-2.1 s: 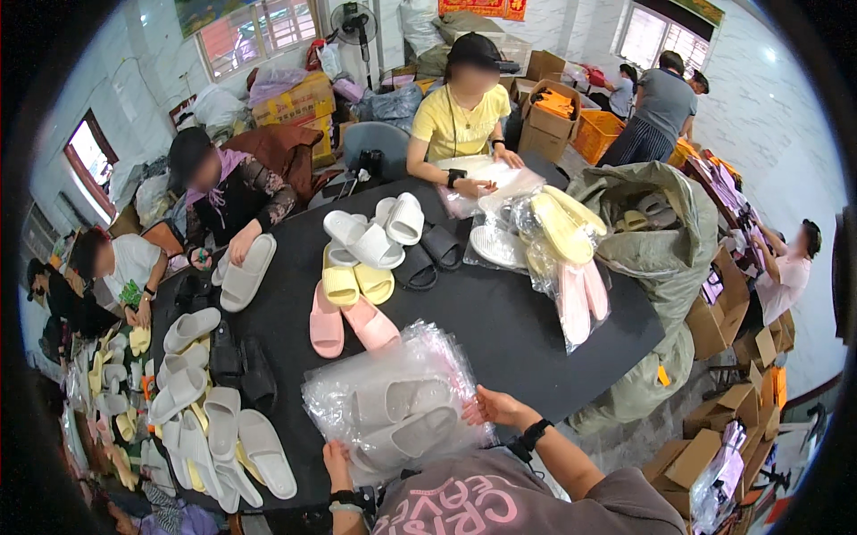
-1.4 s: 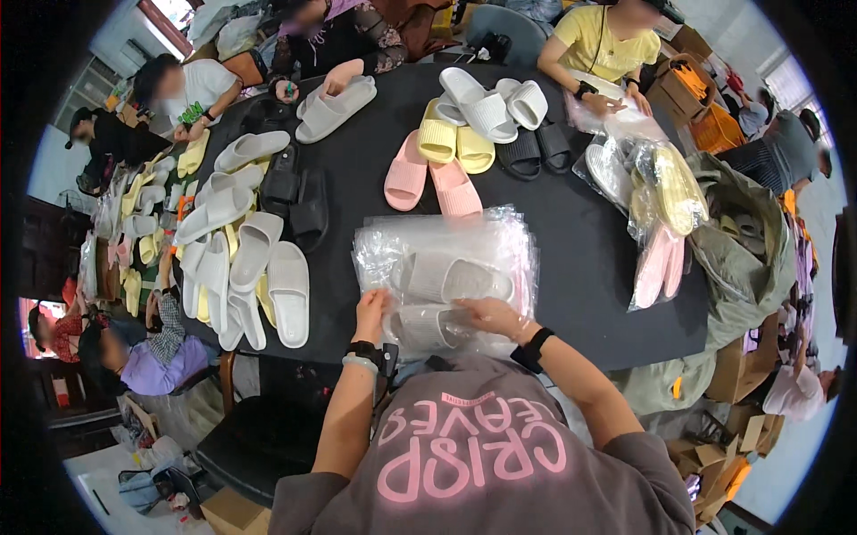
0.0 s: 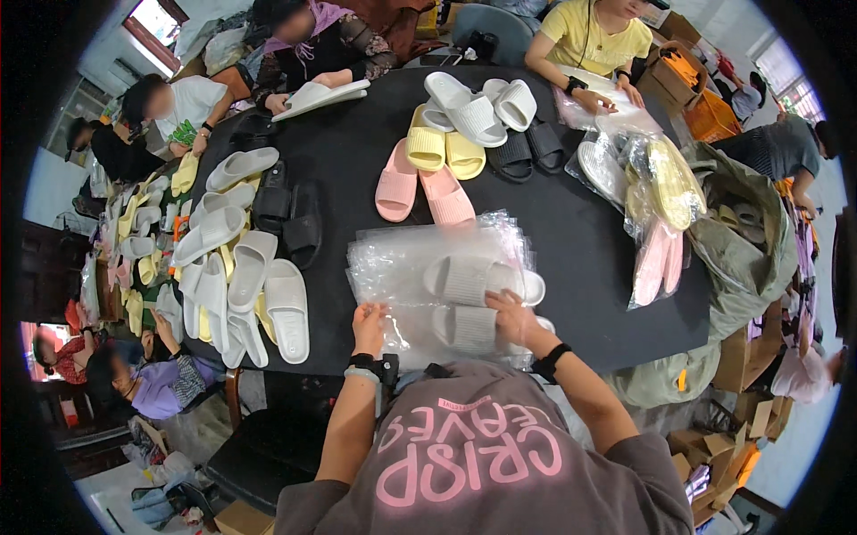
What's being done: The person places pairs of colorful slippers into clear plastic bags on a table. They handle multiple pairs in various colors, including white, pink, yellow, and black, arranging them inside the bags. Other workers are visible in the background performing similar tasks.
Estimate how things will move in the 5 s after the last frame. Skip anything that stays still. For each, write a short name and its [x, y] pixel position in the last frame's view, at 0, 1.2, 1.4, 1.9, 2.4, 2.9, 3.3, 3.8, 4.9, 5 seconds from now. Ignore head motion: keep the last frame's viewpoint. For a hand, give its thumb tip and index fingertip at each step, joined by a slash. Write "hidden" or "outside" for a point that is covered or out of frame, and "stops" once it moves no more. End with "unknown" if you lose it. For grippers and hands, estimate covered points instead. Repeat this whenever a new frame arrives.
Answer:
pair of light gray slippers: [487, 305] [479, 286] [479, 287] [472, 287] [472, 286] [471, 280] [458, 282] [458, 278] [189, 287] [193, 282]
left hand: [379, 305]/[376, 304] [385, 305]/[370, 303] [378, 287]/[362, 284] [355, 256]/[352, 253] [425, 359]/[426, 317] [429, 359]/[425, 314] [416, 336]/[413, 313] [468, 310]/[471, 298] [176, 275]/[168, 278] [184, 277]/[172, 272]
right hand: [494, 324]/[492, 317] [486, 319]/[477, 302] [508, 326]/[501, 307] [505, 345]/[498, 319] [478, 321]/[471, 306] [465, 318]/[471, 299] [471, 325]/[461, 306] [482, 321]/[469, 315] [490, 338]/[477, 320] [490, 338]/[477, 320]

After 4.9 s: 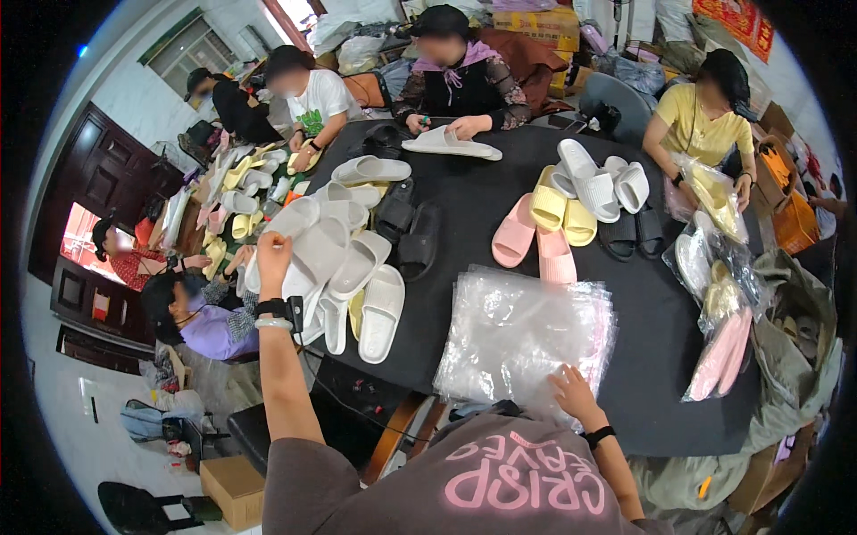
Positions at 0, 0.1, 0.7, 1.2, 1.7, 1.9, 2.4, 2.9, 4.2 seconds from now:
left hand: [289, 241]/[281, 240] [296, 246]/[285, 237] [484, 395]/[478, 344] [481, 323]/[467, 306] [467, 286]/[469, 289] [464, 286]/[464, 283] [454, 350]/[452, 349] [455, 341]/[455, 345] [459, 282]/[465, 284]
right hand: [556, 396]/[550, 376] [556, 396]/[550, 376] [548, 409]/[561, 371] [600, 349]/[626, 331] [613, 321]/[601, 329] [614, 325]/[600, 329] [578, 411]/[576, 405] [588, 416]/[581, 413] [612, 365]/[601, 351]

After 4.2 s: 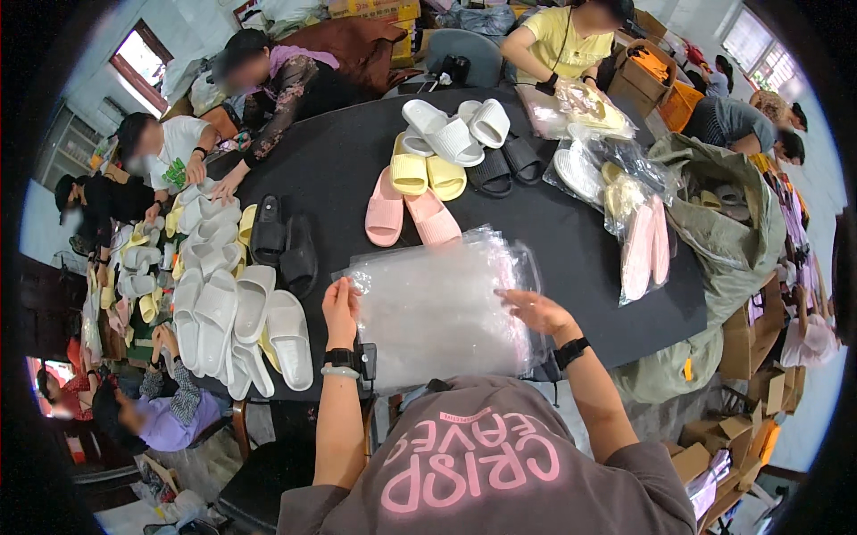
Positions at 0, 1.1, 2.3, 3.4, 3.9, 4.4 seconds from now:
left hand: [342, 281]/[350, 280] [338, 312]/[346, 311] [343, 303]/[326, 304] [403, 327]/[375, 301] [419, 344]/[388, 303] [429, 371]/[407, 323]
right hand: [525, 300]/[508, 292] [523, 287]/[530, 279] [503, 291]/[519, 278] [474, 353]/[465, 309] stops

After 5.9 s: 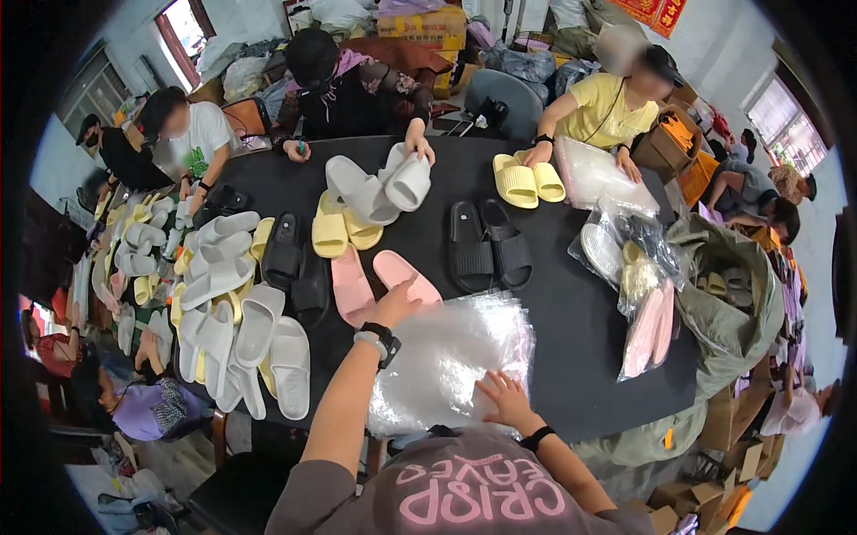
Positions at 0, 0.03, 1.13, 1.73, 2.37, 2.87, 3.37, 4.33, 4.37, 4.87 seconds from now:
pink slipper: [352, 286] [352, 286] [349, 285] [286, 220] [274, 220] stops
pink slipper: [406, 281] [405, 279] [357, 241] [310, 269] stops
pair of pink slippers: [649, 328] [649, 328] [649, 328] [649, 328] [649, 328] [649, 328] [649, 328] [654, 324] [656, 323] [592, 329]
clear plastic bag: [649, 332] [649, 332] [649, 332] [649, 332] [649, 332] [649, 332] [649, 332] [655, 327] [656, 326] [596, 340]
left hand: [414, 298]/[408, 282] [415, 295]/[409, 283] [351, 297]/[336, 275] [286, 224]/[285, 220] [373, 345]/[359, 316] [392, 392]/[358, 375] [422, 427]/[395, 382] [429, 422]/[402, 379] stops

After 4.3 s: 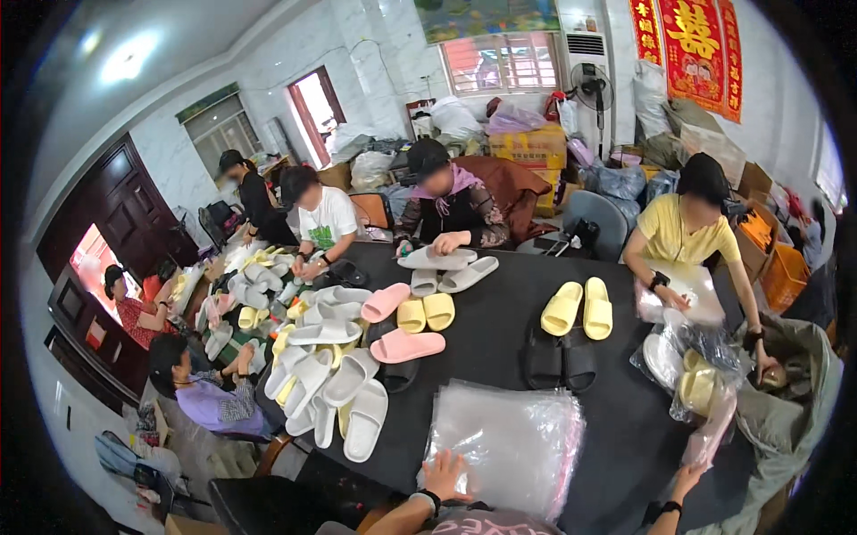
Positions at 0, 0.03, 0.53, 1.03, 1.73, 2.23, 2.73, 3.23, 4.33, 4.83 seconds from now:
pair of pink slippers: [711, 431] [713, 430] [626, 419] [500, 424] [498, 420] [500, 445] [503, 445] [503, 445] [541, 463] [615, 453]
clear plastic bag: [711, 433] [713, 432] [627, 428] [503, 428] [501, 429] [502, 448] stops
left hand: [471, 499]/[460, 457] [471, 499]/[460, 457] [472, 500]/[459, 457] [470, 497]/[459, 465] [435, 444]/[439, 440] [418, 467]/[421, 459] [425, 472]/[425, 463] [456, 454]/[452, 439] [460, 458]/[454, 442] [458, 468]/[444, 444]
right hand: [688, 466]/[706, 458] [690, 467]/[707, 462] [628, 474]/[627, 455] [540, 474]/[543, 456] [544, 417]/[537, 418] [547, 460]/[540, 452] [564, 472]/[559, 466] [546, 496]/[546, 491] [539, 476]/[537, 471] [617, 465]/[616, 461]

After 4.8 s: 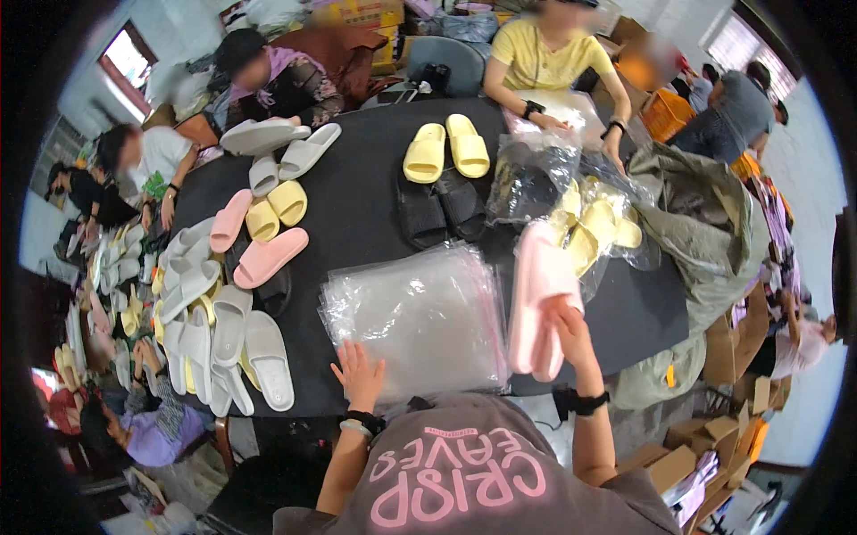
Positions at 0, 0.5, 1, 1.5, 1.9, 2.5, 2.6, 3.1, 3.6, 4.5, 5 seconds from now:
pair of pink slippers: [544, 300] [433, 310] [433, 308] [422, 312] [324, 224] [337, 222] stops
black slippers in clear bag: [532, 181] [532, 181] [532, 181] [532, 181] [532, 181] [532, 181] [532, 181] [532, 181] [532, 181] [530, 183] [512, 201]
left hand: [382, 365]/[355, 344] [374, 362]/[351, 338] [433, 339]/[441, 312] [406, 301]/[401, 301] [307, 213]/[301, 196] [357, 319]/[341, 311] [362, 315]/[334, 307] [387, 358]/[365, 318] [392, 351]/[367, 298] [396, 387]/[376, 332] [397, 388]/[377, 335]
right hand: [553, 314]/[549, 309] [438, 344]/[430, 318] [482, 378]/[469, 359] [478, 387]/[473, 340] [475, 386]/[472, 342] [495, 320]/[518, 295] [482, 319]/[503, 286] [477, 352]/[477, 308] [475, 379]/[466, 331] [528, 218]/[530, 224] [561, 277]/[557, 260]

